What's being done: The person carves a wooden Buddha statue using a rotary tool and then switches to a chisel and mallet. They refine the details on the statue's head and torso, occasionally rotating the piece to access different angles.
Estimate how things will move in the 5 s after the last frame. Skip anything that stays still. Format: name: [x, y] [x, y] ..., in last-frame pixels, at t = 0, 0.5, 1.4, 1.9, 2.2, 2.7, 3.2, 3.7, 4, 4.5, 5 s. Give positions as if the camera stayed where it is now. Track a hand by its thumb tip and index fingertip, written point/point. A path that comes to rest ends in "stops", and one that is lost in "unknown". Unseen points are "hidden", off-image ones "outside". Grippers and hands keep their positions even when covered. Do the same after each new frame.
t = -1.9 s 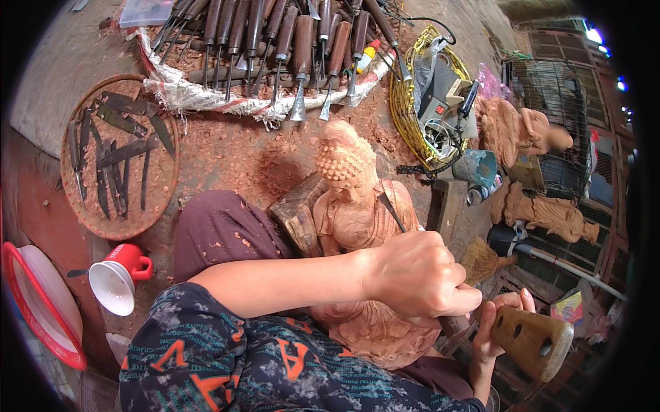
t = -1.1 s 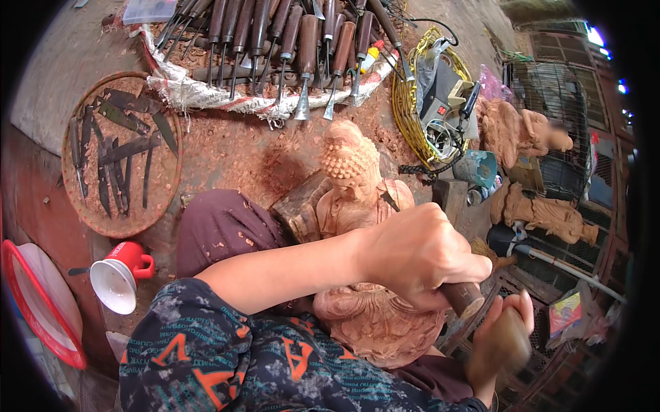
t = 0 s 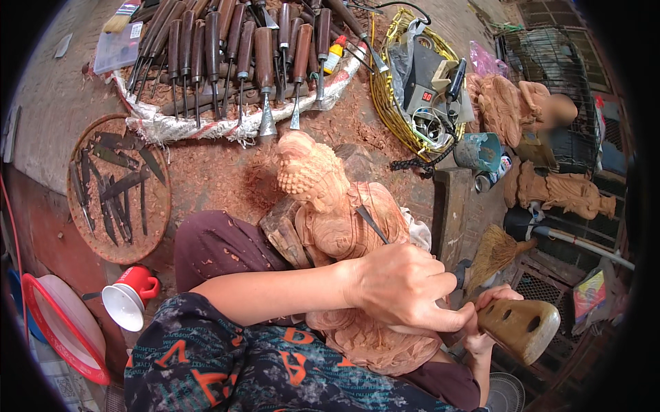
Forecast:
wooden mallet with holes: [516, 327] [477, 356] [497, 348] [500, 349] [523, 319] [538, 328] [522, 317] [523, 300] [528, 320] [486, 352] [486, 327]
flat chisel with wooden handle: [407, 273] [406, 270] [410, 269] [413, 270] [426, 262] [427, 254] [427, 241] [424, 266] [419, 261] [400, 266] [392, 282]
left hand: [438, 309]/[459, 309] [429, 318]/[452, 298] [432, 321]/[460, 296] [432, 314]/[463, 290] [458, 306]/[486, 294] [460, 293]/[494, 265] [458, 279]/[490, 245] [455, 297]/[483, 286] [452, 299]/[478, 275] [426, 295]/[430, 291] [419, 316]/[420, 306]
right hand: [466, 307]/[497, 294] [457, 304]/[478, 304] [464, 307]/[485, 304] [461, 302]/[481, 299] [456, 303]/[481, 294] [472, 315]/[497, 296] [470, 300]/[487, 292] [464, 304]/[483, 289] [468, 303]/[489, 295] [461, 304]/[484, 301] [441, 312]/[464, 299]

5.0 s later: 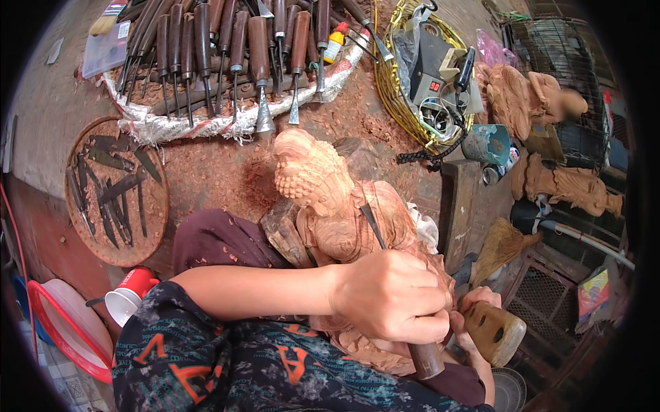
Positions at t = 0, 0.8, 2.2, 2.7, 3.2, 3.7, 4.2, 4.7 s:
wooden mallet with holes: [492, 331] [432, 332] [491, 352] [479, 374] [484, 370] [497, 283] [467, 293] [412, 365]
flat chisel with wooden handle: [398, 288] [365, 147] [377, 296] [379, 294] [379, 323] [208, 242] [329, 365] [339, 317]
wooden seated Buddha statue with curled hair: [361, 242] [360, 245] [354, 266] stops
left hand: [424, 323]/[426, 314] [376, 171]/[357, 142] [418, 334]/[406, 329] [432, 325]/[425, 319] [424, 353]/[427, 346] [127, 265]/[210, 167] [364, 403]/[373, 357] [366, 356]/[375, 351]
right hand: [447, 314]/[471, 302] [437, 319]/[452, 311] [447, 333]/[478, 309] [440, 342]/[479, 321] [439, 343]/[476, 318] [438, 322]/[467, 282] [427, 328]/[456, 299] [425, 342]/[443, 322]

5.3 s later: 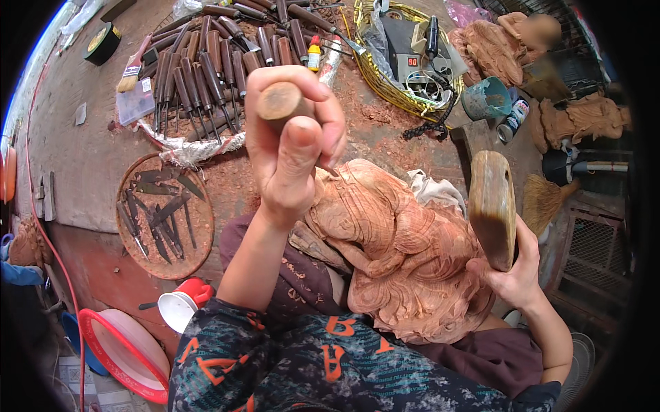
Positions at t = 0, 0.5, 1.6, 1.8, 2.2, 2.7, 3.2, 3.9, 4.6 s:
wooden mallet with holes: [493, 211] [442, 243] [443, 229] [444, 226] [446, 223] [448, 226] [443, 221] [530, 176] [540, 194]
flat chisel with wooden handle: [299, 129] [257, 56] [253, 30] [253, 30] [253, 30] [253, 30] hidden hidden hidden
narrow gouge with dark wooden handle: hidden hidden [165, 81] [164, 85] [164, 87] [167, 89] [217, 101] [409, 209] [414, 200]
left hand: [280, 115]/[302, 78] [266, 55]/[260, 32] [180, 99]/[179, 100] [168, 107]/[172, 104] [175, 121]/[168, 116] [166, 104]/[161, 98] [190, 71]/[220, 28] [472, 246]/[491, 211] [477, 233]/[483, 197]
right hand: [464, 267]/[490, 229] [449, 276]/[466, 233] [451, 271]/[469, 233] [450, 270]/[470, 231] [452, 270]/[467, 226] [454, 271]/[468, 228] [455, 274]/[465, 222] [493, 236]/[508, 197] [495, 242]/[520, 189]

